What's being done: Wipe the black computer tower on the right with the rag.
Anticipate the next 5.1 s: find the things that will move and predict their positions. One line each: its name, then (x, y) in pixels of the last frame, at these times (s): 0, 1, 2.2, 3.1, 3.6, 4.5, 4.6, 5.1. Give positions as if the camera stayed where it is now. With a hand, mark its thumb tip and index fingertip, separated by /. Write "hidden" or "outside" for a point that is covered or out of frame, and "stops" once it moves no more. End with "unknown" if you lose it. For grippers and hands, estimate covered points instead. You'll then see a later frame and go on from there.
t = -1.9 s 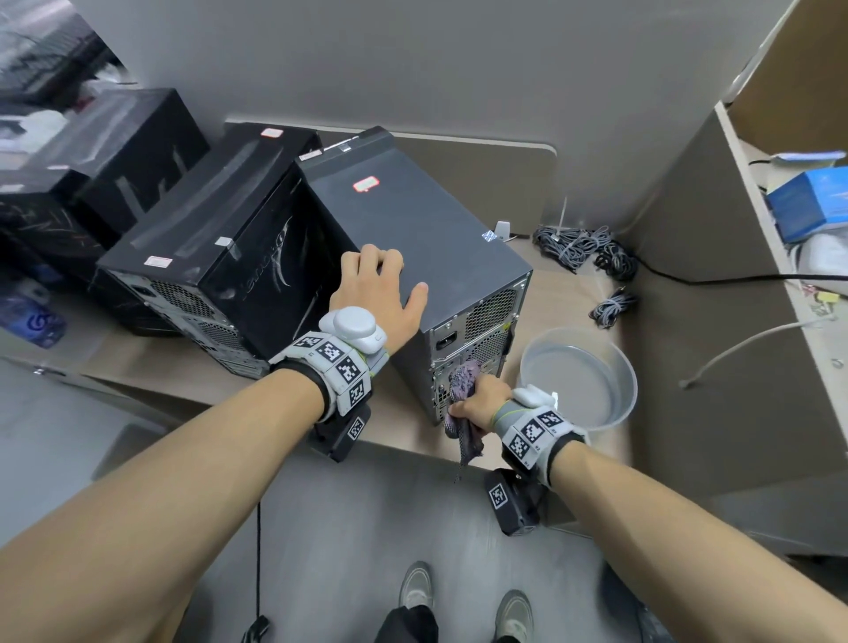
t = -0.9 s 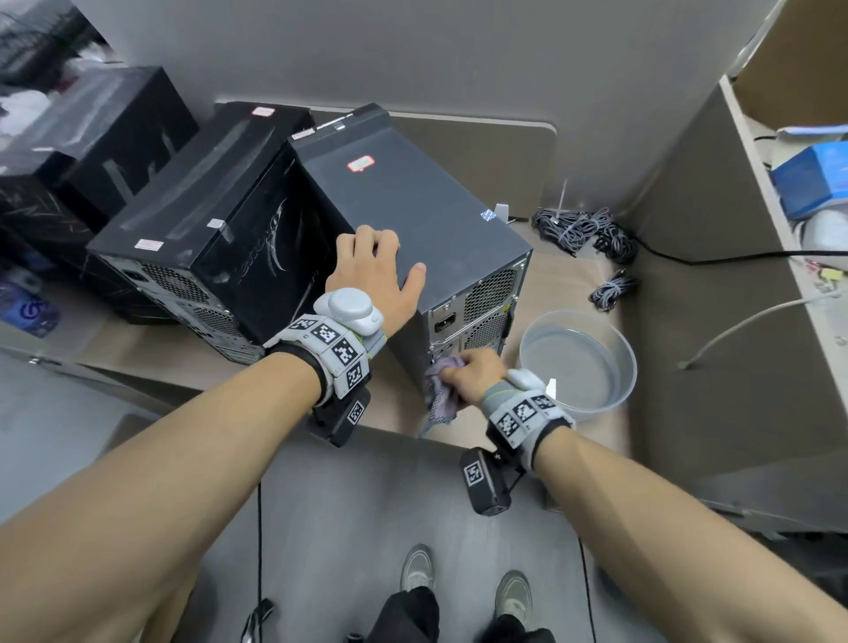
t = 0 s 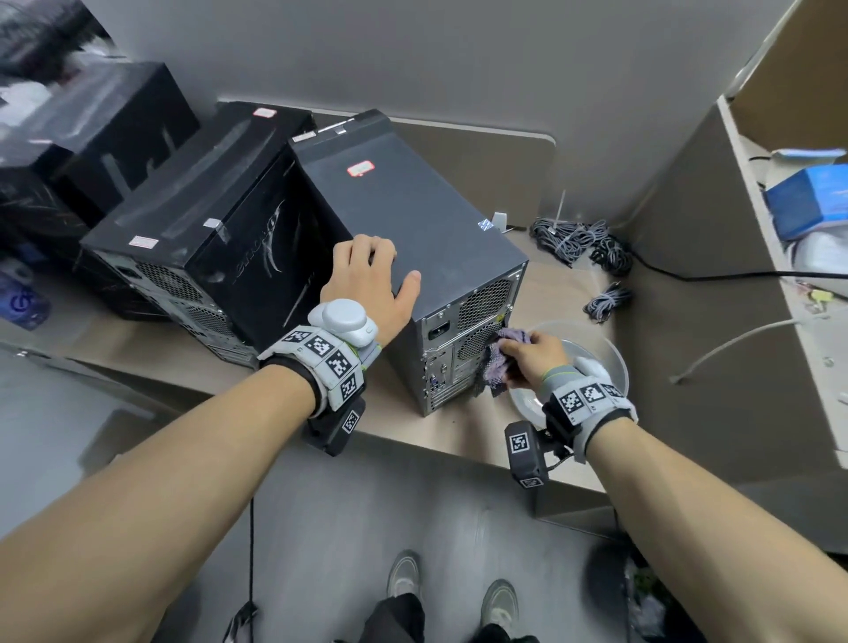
purple-gray rag: (500, 358) (447, 399) (485, 370) (470, 384) (431, 420) (456, 405) (457, 398) (450, 403)
right hand: (500, 349)/(507, 348) (451, 389)/(453, 391) (490, 360)/(490, 354) (473, 373)/(479, 370) (431, 412)/(437, 407) (465, 398)/(463, 398) (465, 389)/(463, 389) (450, 395)/(453, 391)

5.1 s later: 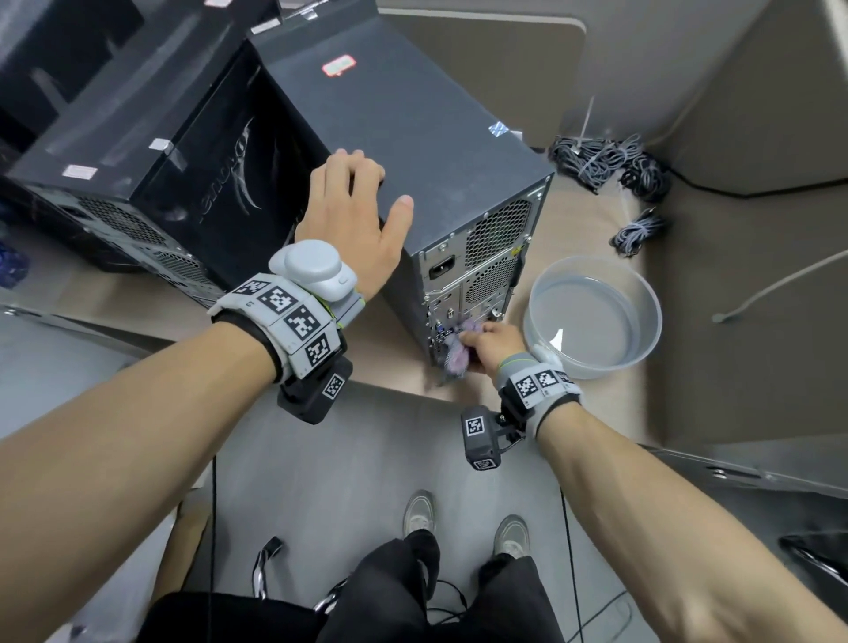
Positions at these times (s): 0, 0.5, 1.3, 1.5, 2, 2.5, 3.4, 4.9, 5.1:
purple-gray rag: (458, 351) (470, 342) (508, 340) (495, 334) (499, 326) (482, 362) (419, 369) (405, 349) (411, 351)
right hand: (459, 342)/(462, 338) (473, 335)/(477, 330) (508, 351)/(514, 346) (496, 337)/(498, 333) (503, 330)/(505, 309) (480, 372)/(484, 365) (428, 360)/(431, 353) (408, 331)/(417, 338) (414, 336)/(417, 340)

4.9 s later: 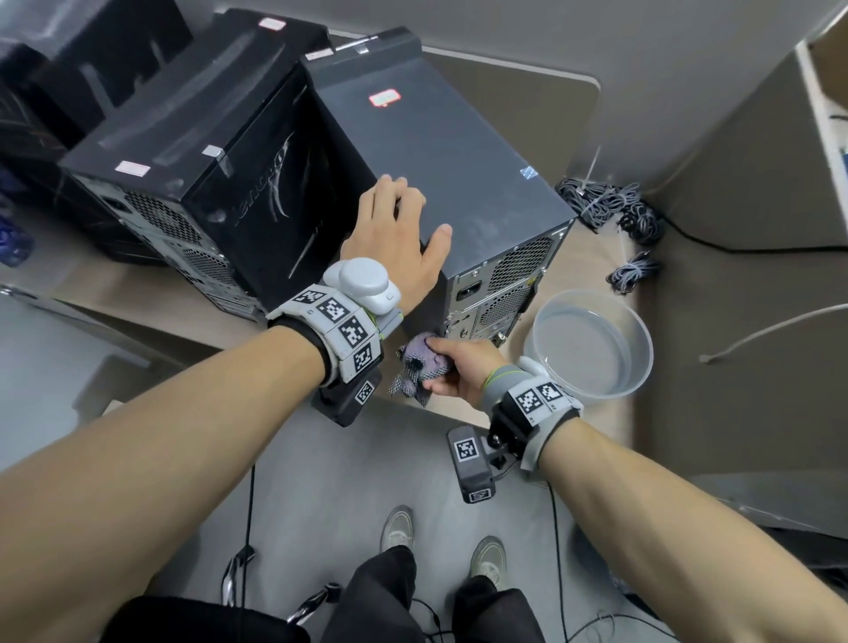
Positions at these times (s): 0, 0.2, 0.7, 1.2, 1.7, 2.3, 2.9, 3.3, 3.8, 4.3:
dark gray computer tower: (440, 182) (440, 182) (445, 191) (448, 194) (432, 199) (375, 207) (378, 211) (384, 215) (396, 210) (397, 208)
purple-gray rag: (420, 363) (425, 365) (486, 350) (572, 228) (534, 265) (452, 223) (449, 205) (466, 167) (456, 93) (425, 85)
left hand: (440, 228)/(415, 216) (441, 229)/(416, 216) (449, 226)/(419, 203) (446, 220)/(404, 204) (411, 234)/(381, 208) (340, 233)/(334, 200) (332, 239)/(315, 227) (368, 274)/(327, 221) (330, 240)/(283, 261) (321, 255)/(340, 318)
right hand: (425, 346)/(431, 354) (429, 351)/(432, 355) (497, 342)/(495, 342) (583, 239)/(573, 232) (543, 249)/(552, 253) (464, 216)/(458, 199) (472, 217)/(453, 218) (477, 144)/(461, 125) (480, 54)/(466, 27) (431, 49)/(430, 64)

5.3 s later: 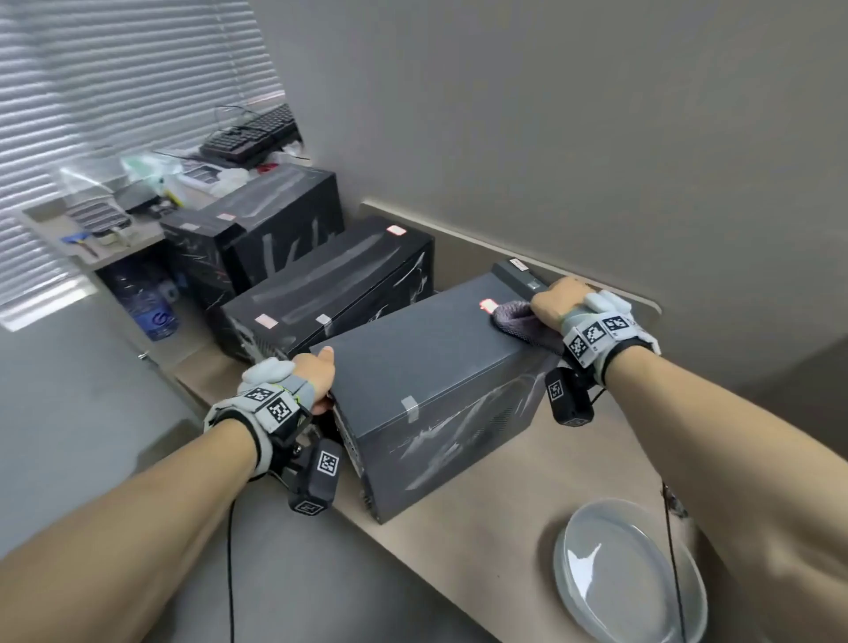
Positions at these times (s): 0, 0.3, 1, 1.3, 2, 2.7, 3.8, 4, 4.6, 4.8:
purple-gray rag: (521, 322) (531, 301) (520, 308) (485, 359) (488, 363) (500, 413) (381, 445) (397, 456) (448, 455) (425, 461)
left hand: (326, 350)/(321, 378) (331, 351)/(323, 385) (364, 371)/(362, 355) (363, 371)/(363, 356) (361, 382)/(362, 357) (354, 382)/(360, 358) (363, 389)/(358, 374) (363, 387)/(358, 371) (356, 388)/(358, 370) (355, 387)/(357, 372)
right hand: (543, 307)/(548, 313) (546, 290)/(551, 293) (538, 332)/(533, 317) (487, 384)/(495, 373) (501, 377)/(492, 363) (501, 420)/(504, 408) (387, 436)/(395, 461) (415, 439)/(421, 457) (451, 456)/(445, 461) (406, 465)/(409, 470)

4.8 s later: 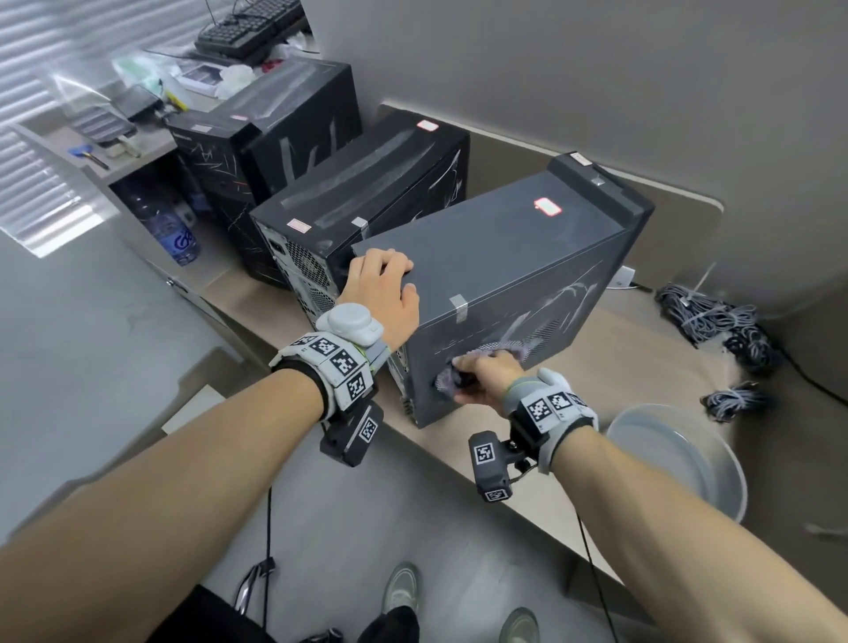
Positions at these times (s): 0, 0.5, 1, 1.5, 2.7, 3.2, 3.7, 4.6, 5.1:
dark gray computer tower: (498, 284) (496, 283) (495, 283) (495, 281) (517, 278) (508, 277) (517, 277) (519, 273) (520, 270)
purple-gray rag: (474, 365) (442, 373) (397, 383) (510, 339) (572, 292) (524, 313) (580, 288) (589, 277) (582, 285)
left hand: (403, 287)/(404, 273) (404, 287)/(403, 272) (408, 285)/(404, 270) (444, 285)/(440, 260) (493, 270)/(481, 245) (494, 267)/(482, 245) (496, 271)/(485, 251) (528, 248)/(506, 235) (529, 247)/(506, 234)
right hand: (455, 368)/(459, 373) (436, 362)/(447, 374) (397, 361)/(417, 377) (501, 335)/(525, 341) (557, 282)/(592, 276) (520, 289)/(552, 288) (579, 277)/(603, 268) (599, 270)/(616, 258) (593, 278)/(607, 265)

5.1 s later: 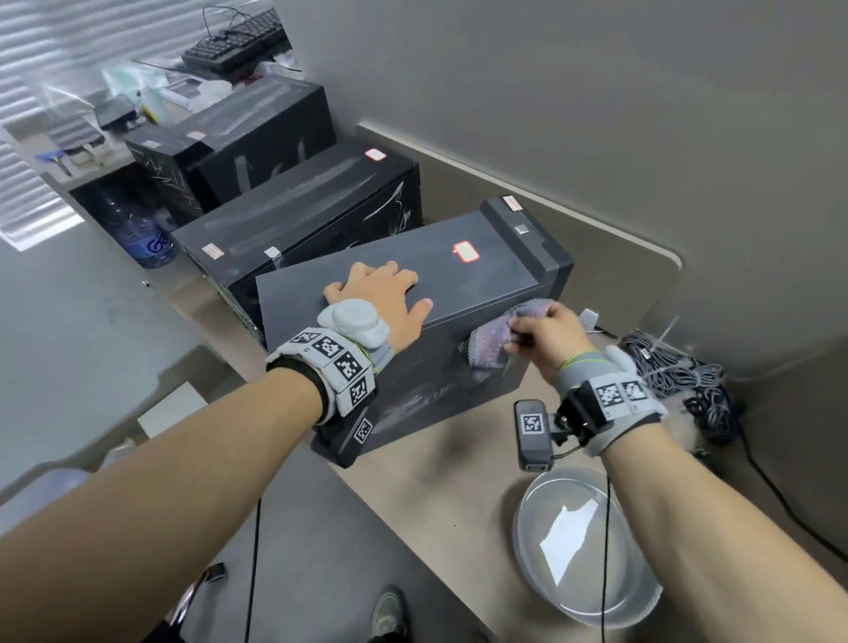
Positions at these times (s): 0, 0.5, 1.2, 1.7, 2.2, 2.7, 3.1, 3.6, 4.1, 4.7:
purple-gray rag: (498, 337) (475, 391) (523, 317) (518, 307) (484, 373) (443, 406) (478, 388) (478, 377) (471, 366) (461, 383)
left hand: (426, 296)/(413, 279) (428, 298)/(413, 280) (426, 295)/(413, 279) (428, 297)/(413, 281) (423, 305)/(412, 283) (417, 309)/(410, 285) (410, 313)/(405, 284) (393, 319)/(397, 290) (393, 319)/(396, 292) (364, 311)/(362, 282)
right hand: (512, 330)/(524, 318) (482, 382)/(488, 374) (530, 307)/(546, 296) (523, 298)/(539, 291) (491, 369)/(496, 360) (450, 405)/(453, 398) (475, 390)/(477, 393) (486, 376)/(496, 372) (481, 358)/(492, 351) (476, 386)/(477, 377)

